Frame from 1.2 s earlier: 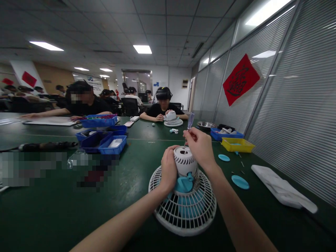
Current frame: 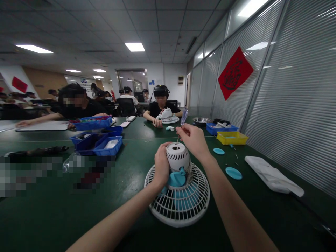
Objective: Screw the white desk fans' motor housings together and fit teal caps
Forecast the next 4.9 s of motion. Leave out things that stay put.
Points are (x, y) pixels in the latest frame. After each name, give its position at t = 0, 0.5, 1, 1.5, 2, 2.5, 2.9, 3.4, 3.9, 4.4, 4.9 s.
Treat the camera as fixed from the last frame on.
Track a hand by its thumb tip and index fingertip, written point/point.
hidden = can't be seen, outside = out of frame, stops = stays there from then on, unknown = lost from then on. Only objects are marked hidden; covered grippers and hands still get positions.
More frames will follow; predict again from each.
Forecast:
left hand: (164, 147)/(172, 145) (164, 147)/(172, 145) (164, 148)/(171, 144) (167, 152)/(170, 144) (176, 150)/(173, 142) (175, 151)/(171, 143) (179, 156)/(169, 145) stops
right hand: (177, 127)/(177, 135) (175, 127)/(176, 136) (175, 129)/(176, 136) (176, 128)/(177, 136) (180, 127)/(181, 135) (180, 128)/(181, 135) (180, 128)/(181, 135) (179, 129)/(182, 132) (179, 127)/(181, 132) (179, 128)/(184, 131) (181, 128)/(184, 132)

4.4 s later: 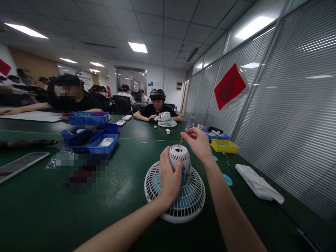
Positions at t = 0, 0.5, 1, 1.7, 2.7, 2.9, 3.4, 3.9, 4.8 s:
right hand: (181, 133)/(185, 136) (183, 133)/(185, 137) (183, 132)/(182, 135) (184, 131)/(183, 136) (181, 134)/(183, 137) (179, 133)/(184, 137) (181, 134)/(181, 137) (181, 135)/(182, 138) (180, 133)/(180, 141)

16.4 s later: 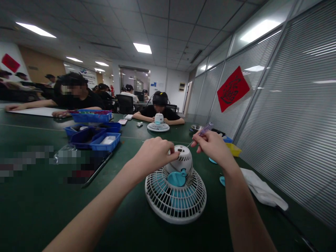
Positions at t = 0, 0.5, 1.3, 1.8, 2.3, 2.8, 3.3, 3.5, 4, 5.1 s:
clear purple-handled screwdriver: (201, 134) (199, 135) (199, 135) (198, 137) (198, 132) (194, 143) (194, 145) (194, 146) (192, 146) (199, 145)
round teal cap: (176, 179) (176, 179) (177, 179) (165, 169) (168, 139) (179, 145) (181, 148) stops
left hand: (178, 153)/(172, 157) (169, 176)/(170, 179) (167, 181)/(165, 185) (158, 173)/(158, 175) (165, 140)/(161, 146) (178, 144)/(172, 153) (174, 145)/(175, 148) (173, 145)/(176, 146) (173, 149)/(176, 148) (169, 151)/(174, 144)
right hand: (193, 136)/(192, 142) (192, 137)/(190, 143) (192, 138)/(190, 142) (191, 139)/(190, 145) (191, 132)/(188, 136) (185, 145)/(189, 145) (187, 146)/(189, 148) (187, 147)/(189, 148) (186, 149)/(188, 149) (190, 144)/(196, 147)

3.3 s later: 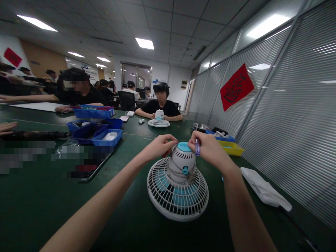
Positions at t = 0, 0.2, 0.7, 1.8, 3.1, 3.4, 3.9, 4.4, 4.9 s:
clear purple-handled screwdriver: (197, 143) (197, 144) (195, 144) (203, 143) (217, 127) (223, 130) (219, 136) stops
left hand: (177, 143)/(178, 146) (176, 142)/(179, 144) (176, 146)/(179, 146) (173, 149)/(177, 142) (171, 157)/(183, 148) (171, 162)/(184, 148) stops
right hand: (191, 145)/(193, 146) (191, 145)/(192, 146) (190, 147)/(191, 147) (194, 142)/(199, 145) (209, 114)/(206, 133) (250, 107)/(223, 132) (250, 114)/(219, 140) (249, 115)/(233, 141) (259, 111)/(230, 141)

